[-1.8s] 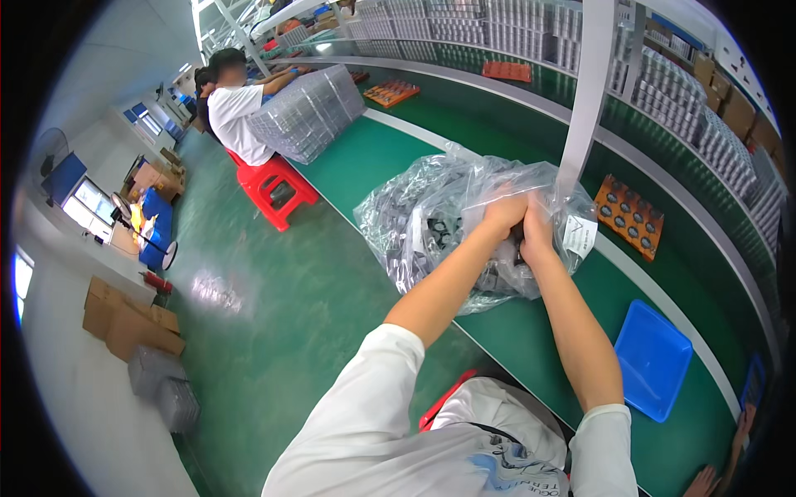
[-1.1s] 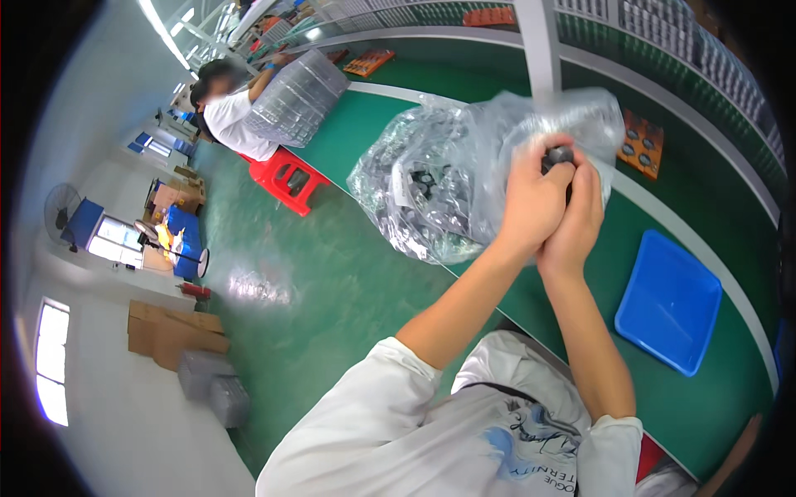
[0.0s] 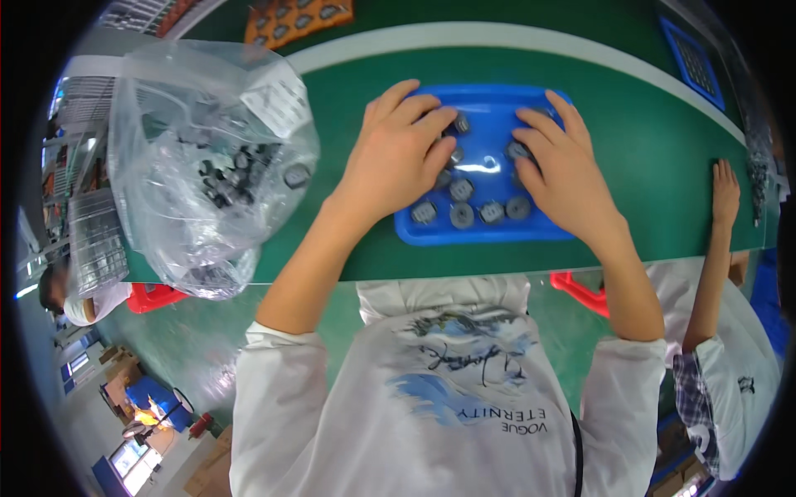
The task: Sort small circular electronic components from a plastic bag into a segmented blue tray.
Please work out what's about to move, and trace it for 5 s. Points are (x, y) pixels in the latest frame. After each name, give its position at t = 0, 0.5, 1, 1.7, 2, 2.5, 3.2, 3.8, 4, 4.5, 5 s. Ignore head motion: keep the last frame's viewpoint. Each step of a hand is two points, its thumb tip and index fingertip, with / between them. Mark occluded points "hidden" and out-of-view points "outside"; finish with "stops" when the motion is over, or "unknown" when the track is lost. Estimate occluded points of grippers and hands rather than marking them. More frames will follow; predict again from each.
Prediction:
gray round component: hidden hidden hidden (475, 141) (477, 144) (465, 130) (452, 122) (450, 117) stops
left hand: (448, 151)/(454, 118) (421, 152)/(434, 129) (462, 159)/(465, 142) (410, 124)/(410, 106) (419, 133)/(416, 114) (415, 148)/(419, 124) (423, 135)/(415, 114) (421, 133)/(420, 118) (424, 186)/(435, 164) (431, 175)/(430, 159) (427, 170)/(432, 145)
right hand: (527, 160)/(521, 128) (500, 173)/(489, 148) (517, 166)/(504, 137) (484, 148)/(478, 127) (475, 161)/(467, 135) (459, 149)/(457, 116) (464, 135)/(458, 122) (469, 134)/(465, 121) (487, 178)/(468, 155) (487, 158)/(468, 138) (492, 160)/(483, 139)

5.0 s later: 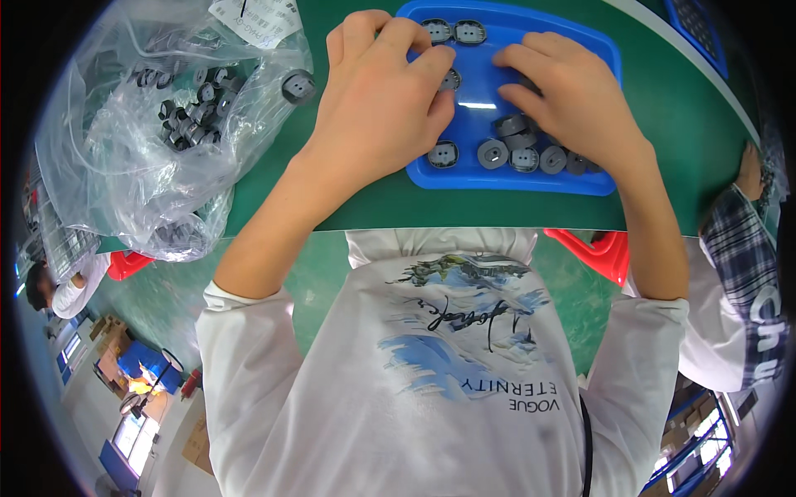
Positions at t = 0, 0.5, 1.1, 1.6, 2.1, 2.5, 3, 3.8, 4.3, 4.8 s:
gray round component: (449, 80) (445, 67) (444, 55) (438, 56) (438, 56) (438, 56) (438, 56) (441, 63) stops
gray round component: (443, 154) (443, 154) (443, 154) (445, 151) (443, 126) (448, 118) (447, 112) (446, 108) stops
gray round component: hidden hidden hidden hidden hidden (485, 120) (467, 90) (472, 97) (479, 100) (485, 104)
left hand: (434, 92)/(444, 62) (430, 86)/(443, 72) (434, 68)/(434, 54) (429, 155)/(437, 127) (427, 134)/(435, 116) (429, 133)/(425, 120) (441, 121)/(434, 110) (433, 122)/(432, 116) (439, 77)/(431, 67) (440, 61)/(435, 52)
right hand: (515, 88)/(507, 63) (489, 85)/(496, 67) (488, 78)/(487, 66) (494, 126)/(495, 106) (512, 137)/(529, 118) (497, 133)/(493, 109) (491, 109)/(509, 95) (484, 109)/(462, 81) (492, 94)/(480, 73) (484, 77)/(480, 62)

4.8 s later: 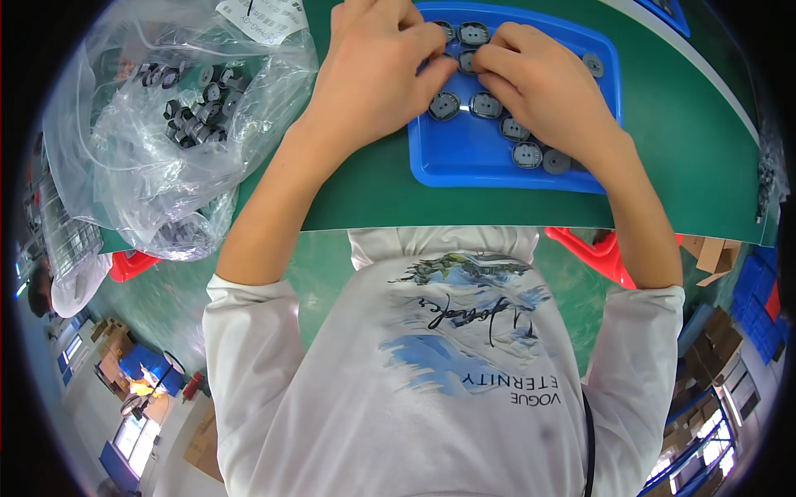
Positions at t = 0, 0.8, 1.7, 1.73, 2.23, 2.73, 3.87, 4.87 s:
gray round component: (444, 106) (444, 106) (450, 93) (451, 93) hidden hidden (441, 84) (441, 84)
gray round component: (485, 106) (485, 106) (470, 92) (471, 91) (479, 90) stops
left hand: (442, 62)/(438, 54) (444, 70)/(448, 63) (428, 107)/(437, 97) (428, 107)/(438, 96) (457, 114)/(462, 101) (467, 157)/(462, 155) (441, 133)/(444, 114) (416, 152)/(392, 143)
right hand: (485, 79)/(482, 63) (496, 77)/(495, 63) (489, 105)/(490, 96) (487, 105)/(489, 96) (536, 95)/(534, 70) (555, 129)/(556, 103) (485, 149)/(497, 127) (507, 78)/(504, 66)

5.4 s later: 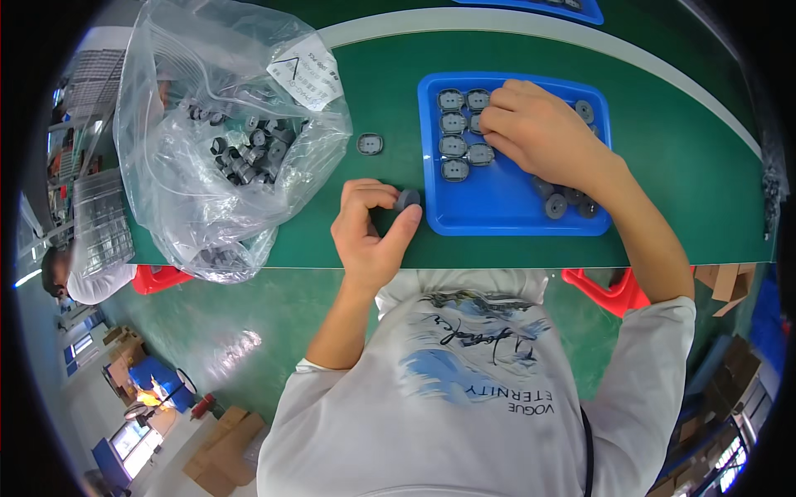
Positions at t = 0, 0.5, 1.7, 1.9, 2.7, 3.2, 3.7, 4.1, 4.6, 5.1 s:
gray round component: hidden hidden (495, 184) (474, 175) (484, 171) stops
left hand: (415, 211)/(391, 204) (415, 214)/(391, 207) (455, 179)/(450, 169) (436, 175)/(439, 166) (453, 185)/(449, 167) (483, 187)/(482, 142) (457, 200)/(455, 189) (460, 207)/(458, 194) (468, 208)/(461, 197) (470, 209)/(463, 201)
right hand: (490, 136)/(493, 128) (494, 157)/(493, 143) (511, 202)/(510, 180) (492, 192)/(492, 176) (552, 138)/(539, 112) (541, 141)/(542, 129) (539, 184)/(543, 158) (528, 186)/(532, 170) (517, 196)/(520, 183) (532, 203)/(540, 187)

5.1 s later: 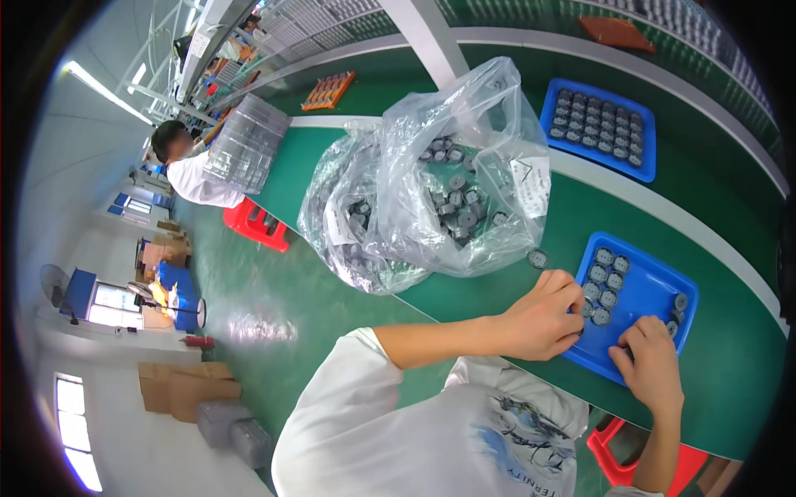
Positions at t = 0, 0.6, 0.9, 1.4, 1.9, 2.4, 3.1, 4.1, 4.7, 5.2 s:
orange slotted fixture plate: (616, 34) (616, 34) (616, 34) (616, 34) (616, 34) (616, 34) (616, 34) (616, 34) (616, 34) (664, 54)
gray round component: hidden (611, 351) (601, 337) (592, 337) stops
gray round component: hidden hidden hidden hidden hidden (604, 345) hidden (637, 282) (635, 273) (635, 273)
left hand: (573, 340)/(572, 332) (567, 344)/(564, 337) (564, 334)/(568, 328) (569, 336)/(570, 329) (561, 334)/(564, 328) (570, 339)/(575, 332) (574, 337)/(579, 324) (545, 334)/(543, 329) (543, 326)/(545, 320) (538, 325)/(540, 320)
right hand: (615, 355)/(627, 345) (610, 362)/(622, 347) (597, 356)/(606, 345) (596, 355)/(600, 348) (594, 355)/(595, 348) (607, 353)/(615, 332) (627, 318)/(633, 309) (637, 299)/(640, 288) (664, 245)/(670, 223) (650, 60)/(661, 60)

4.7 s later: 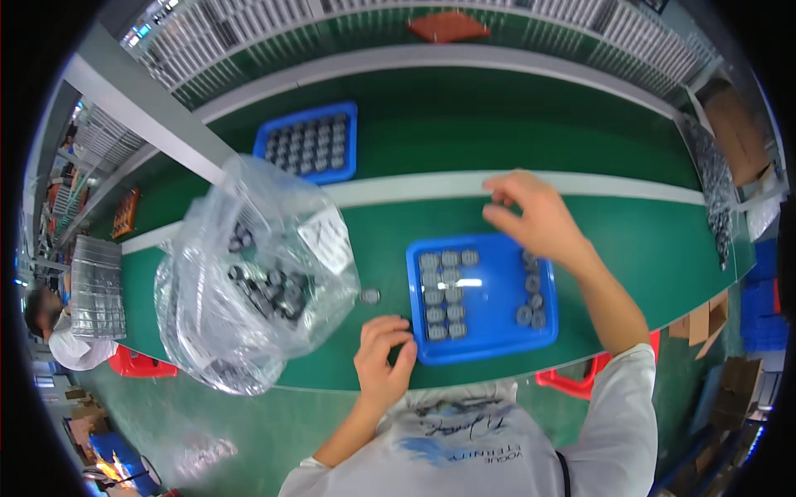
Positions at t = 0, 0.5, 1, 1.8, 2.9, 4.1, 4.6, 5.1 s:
orange slotted fixture plate: (448, 26) (447, 23) (437, 30) (598, 164) (603, 273) stops
gray round component: hidden hidden hidden hidden hidden (492, 292) (479, 289) (466, 286)
left hand: (410, 343)/(408, 338) (405, 344)/(404, 340) (409, 340)/(407, 335) (464, 361)/(427, 303) (427, 313)/(426, 292) (467, 282)/(471, 277) (460, 273)/(463, 267) (415, 291)/(414, 284)
right hand: (488, 212)/(485, 189) (433, 37)/(445, 32) (449, 20)/(449, 22) (628, 180)/(621, 172) (478, 293)/(479, 280) (495, 299)/(497, 282) (489, 299)/(490, 293) (477, 299)/(477, 292)

